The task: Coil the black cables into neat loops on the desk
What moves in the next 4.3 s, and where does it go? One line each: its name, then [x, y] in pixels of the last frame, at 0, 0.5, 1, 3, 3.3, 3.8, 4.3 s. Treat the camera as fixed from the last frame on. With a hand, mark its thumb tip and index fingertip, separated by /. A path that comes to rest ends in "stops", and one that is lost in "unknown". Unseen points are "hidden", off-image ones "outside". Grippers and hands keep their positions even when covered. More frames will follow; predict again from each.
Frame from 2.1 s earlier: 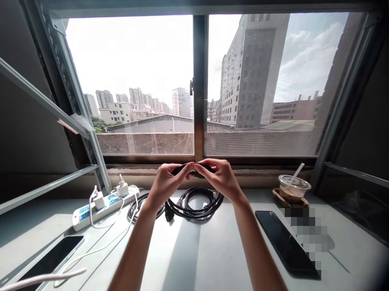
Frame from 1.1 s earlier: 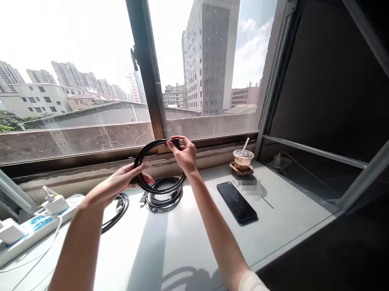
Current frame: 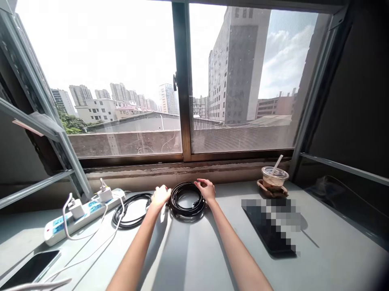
black cable: [133, 210] [133, 210] [136, 213] [152, 209] [174, 211] [182, 218] [189, 239]
left hand: [169, 190]/[166, 191] [157, 200]/[151, 198] [161, 201]/[150, 202] [174, 210]/[173, 206] [191, 226]/[193, 220] [199, 247]/[211, 233] outside
right hand: [197, 182]/[198, 181] [209, 186]/[205, 186] [208, 191]/[204, 190] [204, 189]/[202, 189] [199, 184]/[189, 193] [199, 193]/[189, 196] [191, 207]/[187, 205]

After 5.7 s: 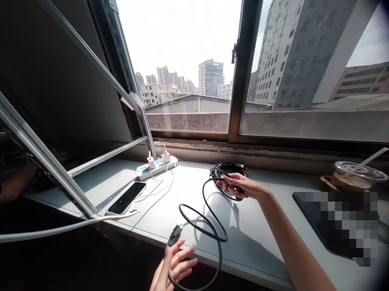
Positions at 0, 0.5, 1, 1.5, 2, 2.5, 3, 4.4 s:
black cable: [204, 226] [202, 231] [214, 211] [209, 207] [209, 208] [216, 205] [216, 205] [227, 202]
right hand: [224, 177]/[218, 185] [221, 240]/[213, 238] [242, 227]/[249, 237] [245, 213]/[243, 212] [240, 220]/[235, 212] [244, 224]/[240, 216] [243, 222]/[239, 215] [244, 209]/[240, 213]

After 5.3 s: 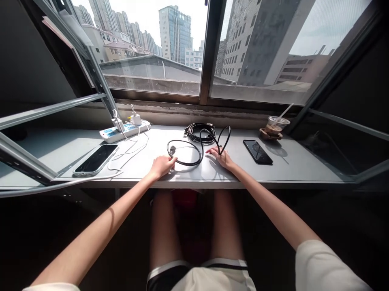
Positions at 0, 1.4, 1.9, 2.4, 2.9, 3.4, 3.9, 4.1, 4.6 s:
black cable: [199, 150] [202, 148] [204, 146] [204, 145] [195, 142] [190, 88] [190, 116] [189, 118] [196, 109]
left hand: [176, 157]/[173, 169] [179, 152]/[177, 164] [180, 153]/[175, 165] [179, 153]/[175, 164] [169, 144]/[173, 152] [152, 87]/[163, 101] [182, 119]/[181, 125] [182, 120]/[181, 124] [166, 112]/[163, 115]
right hand: [211, 149]/[206, 154] [212, 150]/[208, 155] [212, 149]/[207, 153] [212, 148]/[207, 153] [213, 143]/[214, 143] [221, 78]/[213, 84] [193, 123]/[194, 119] [199, 119]/[198, 119] [220, 104]/[215, 104]

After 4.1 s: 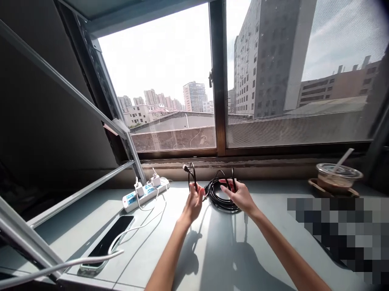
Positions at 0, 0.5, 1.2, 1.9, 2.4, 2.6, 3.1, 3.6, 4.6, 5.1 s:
black cable: [210, 183] [216, 175] [218, 184] [214, 184] [207, 188] [209, 181] [207, 186] [210, 189] [215, 202] [212, 194]
left hand: [202, 188]/[201, 191] [184, 180]/[182, 183] [218, 203]/[224, 196] [215, 194]/[206, 196] [222, 196]/[240, 215] [220, 196]/[224, 198] [195, 188]/[192, 192] [219, 208]/[217, 211] [205, 191]/[202, 199] [201, 186]/[201, 199]
right hand: [221, 185]/[221, 181] [246, 171]/[239, 167] [214, 191]/[211, 186] [219, 189]/[213, 187] [226, 184]/[221, 188] [222, 185]/[221, 186] [219, 188]/[224, 178] [219, 194]/[222, 175] [229, 194]/[222, 190] [226, 192]/[227, 190]

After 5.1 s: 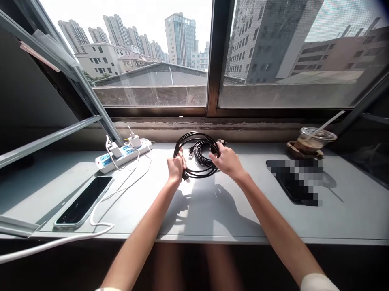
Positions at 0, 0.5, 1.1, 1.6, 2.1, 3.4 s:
black cable: [197, 155] [208, 148] [211, 145] [211, 151] [205, 151] [209, 146]
left hand: [185, 147]/[185, 160] [198, 148]/[192, 140] [199, 143]/[196, 137] [198, 152]/[198, 146] [185, 155]/[185, 154] [194, 144]/[192, 135]
right hand: [211, 152]/[212, 151] [221, 142]/[220, 141] [226, 142]/[225, 139] [224, 148]/[225, 144] [233, 152]/[233, 153] [225, 141]/[220, 147]

